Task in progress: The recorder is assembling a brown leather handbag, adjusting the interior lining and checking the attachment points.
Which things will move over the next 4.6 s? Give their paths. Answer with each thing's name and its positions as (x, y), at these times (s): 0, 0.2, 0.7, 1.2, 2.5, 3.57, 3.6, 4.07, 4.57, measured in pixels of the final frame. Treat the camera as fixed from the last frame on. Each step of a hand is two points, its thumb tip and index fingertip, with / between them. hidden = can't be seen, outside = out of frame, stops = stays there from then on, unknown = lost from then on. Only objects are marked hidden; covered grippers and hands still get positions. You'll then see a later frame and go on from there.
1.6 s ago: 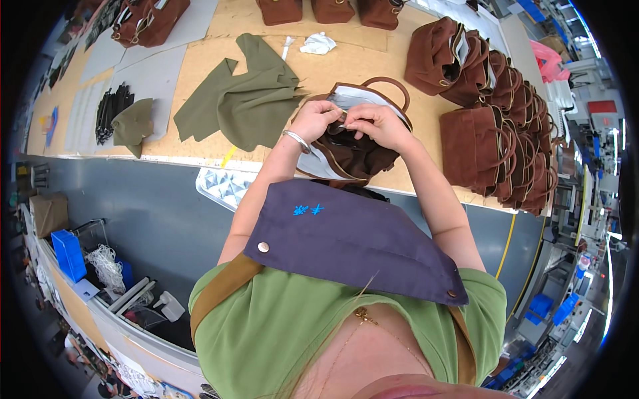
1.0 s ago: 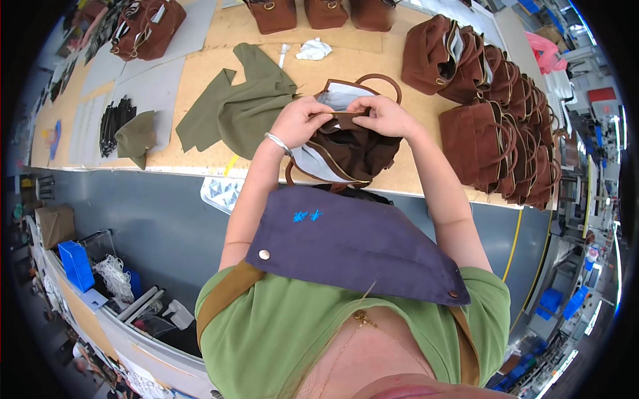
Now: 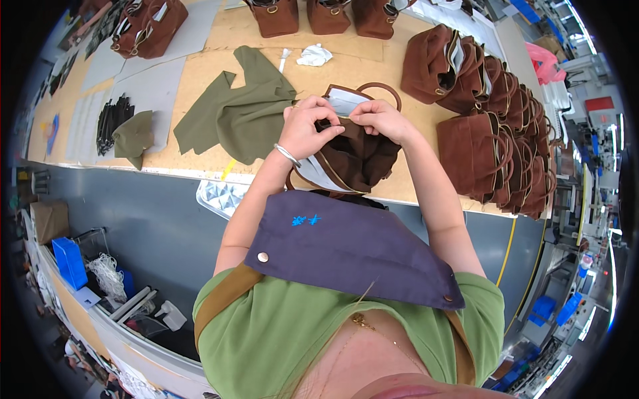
left hand: (340, 132)/(334, 128) (339, 132)/(333, 127) (335, 142)/(331, 133) (342, 131)/(333, 128) (337, 127)/(331, 125) (332, 108)/(335, 108) (331, 107)/(335, 107) (344, 121)/(336, 111) (344, 123)/(336, 118)

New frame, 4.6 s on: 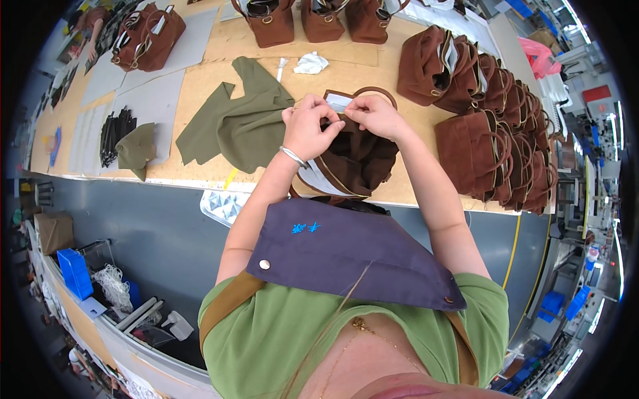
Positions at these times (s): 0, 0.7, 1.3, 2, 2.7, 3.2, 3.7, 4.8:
left hand: (341, 129)/(333, 124) (335, 125)/(330, 122) (332, 120)/(332, 119) (335, 124)/(331, 121) (323, 115)/(322, 102) (291, 132)/(289, 130) (299, 144)/(288, 132) (300, 146)/(302, 137)
right hand: (347, 113)/(345, 118) (349, 123)/(347, 121) (346, 123)/(347, 121) (343, 125)/(344, 124) (346, 122)/(346, 112) (337, 148)/(333, 137) (330, 128)/(319, 115) (316, 123)/(311, 119)

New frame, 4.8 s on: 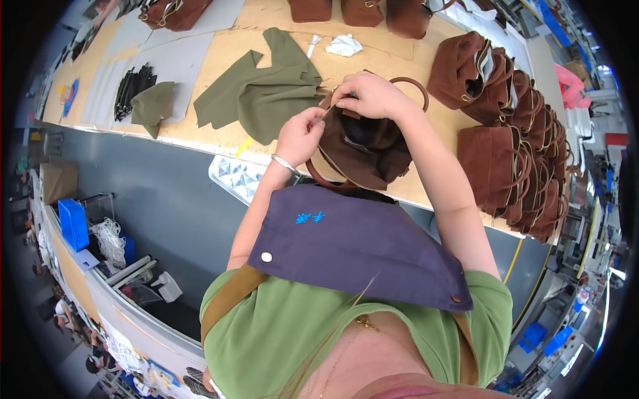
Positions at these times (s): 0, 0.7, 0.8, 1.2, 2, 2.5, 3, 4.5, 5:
brown leather handbag: (363, 138) (363, 136) (363, 136) (367, 128) (397, 115) (391, 125) (386, 126) (381, 149) (380, 146)
left hand: (322, 126)/(325, 116) (330, 123)/(333, 122) (329, 122)/(333, 122) (308, 105)/(330, 100) (348, 103)/(366, 105) (362, 136)/(368, 131) (372, 126)/(366, 118) (391, 139)/(393, 132) (392, 136)/(388, 127)
right hand: (342, 105)/(338, 100) (339, 113)/(338, 114) (340, 115)/(337, 113) (340, 182)/(331, 163) (382, 163)/(383, 151) (399, 153)/(400, 146) (403, 141)/(400, 132) (406, 128)/(404, 126) (409, 128)/(399, 123)

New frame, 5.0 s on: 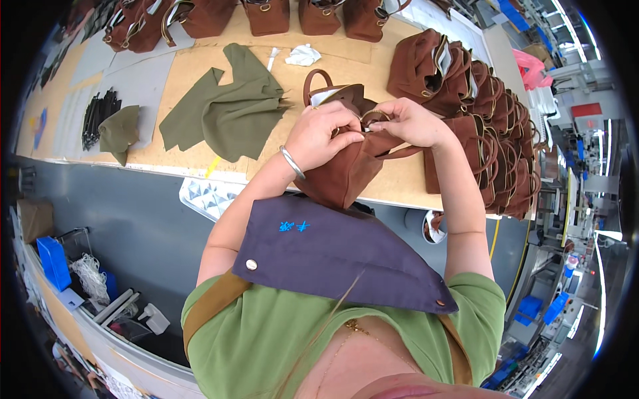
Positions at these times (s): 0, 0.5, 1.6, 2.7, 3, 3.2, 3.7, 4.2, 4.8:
right hand: (373, 128)/(363, 124) (375, 125)/(366, 122) (382, 131)/(365, 129) (375, 129)/(365, 130) (373, 134)/(366, 133) (370, 139)/(364, 134) (370, 139)/(363, 134) (369, 141)/(361, 133) (368, 131)/(376, 114)

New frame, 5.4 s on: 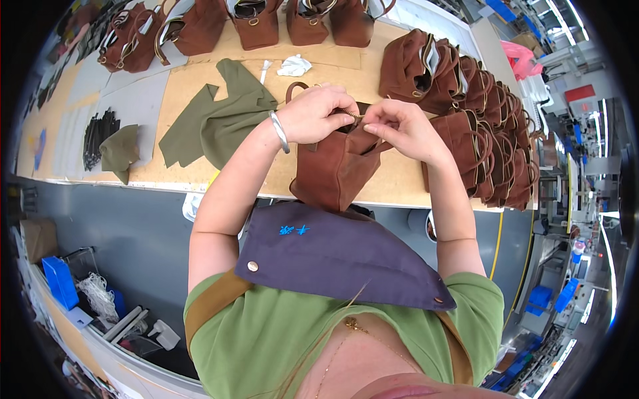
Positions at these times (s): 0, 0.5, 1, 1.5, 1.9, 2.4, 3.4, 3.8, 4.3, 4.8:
left hand: (349, 121)/(350, 117) (351, 117)/(349, 114) (354, 120)/(353, 118) (352, 120)/(352, 117) (352, 126)/(350, 122) (353, 126)/(347, 113) (367, 146)/(361, 138) (370, 147)/(361, 140) (366, 139)/(365, 136) (367, 136)/(363, 132)
right hand: (368, 128)/(368, 121) (367, 129)/(369, 129) (367, 125)/(370, 118) (366, 126)/(368, 115) (365, 129)/(365, 108) (378, 130)/(375, 96) (374, 132)/(375, 129) (376, 129)/(373, 125) (382, 135)/(377, 129) (377, 130)/(377, 128)

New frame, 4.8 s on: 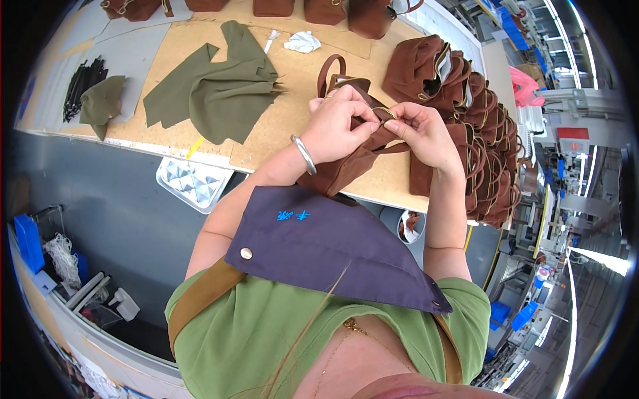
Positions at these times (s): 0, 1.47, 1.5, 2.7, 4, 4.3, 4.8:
brown leather handbag: (347, 142) (340, 144) (340, 145) (348, 144) (342, 136) (336, 107) (336, 108)
left hand: (373, 127)/(370, 123) (355, 137)/(356, 123) (355, 137)/(356, 125) (366, 133)/(360, 129) (315, 96)/(329, 93) (319, 135)/(330, 128) (325, 125)/(334, 119)
right hand: (385, 124)/(384, 121) (375, 135)/(375, 124) (374, 136)/(374, 125) (371, 121)/(373, 115) (368, 143)/(375, 128) (386, 134)/(384, 128) (368, 145)/(371, 136)

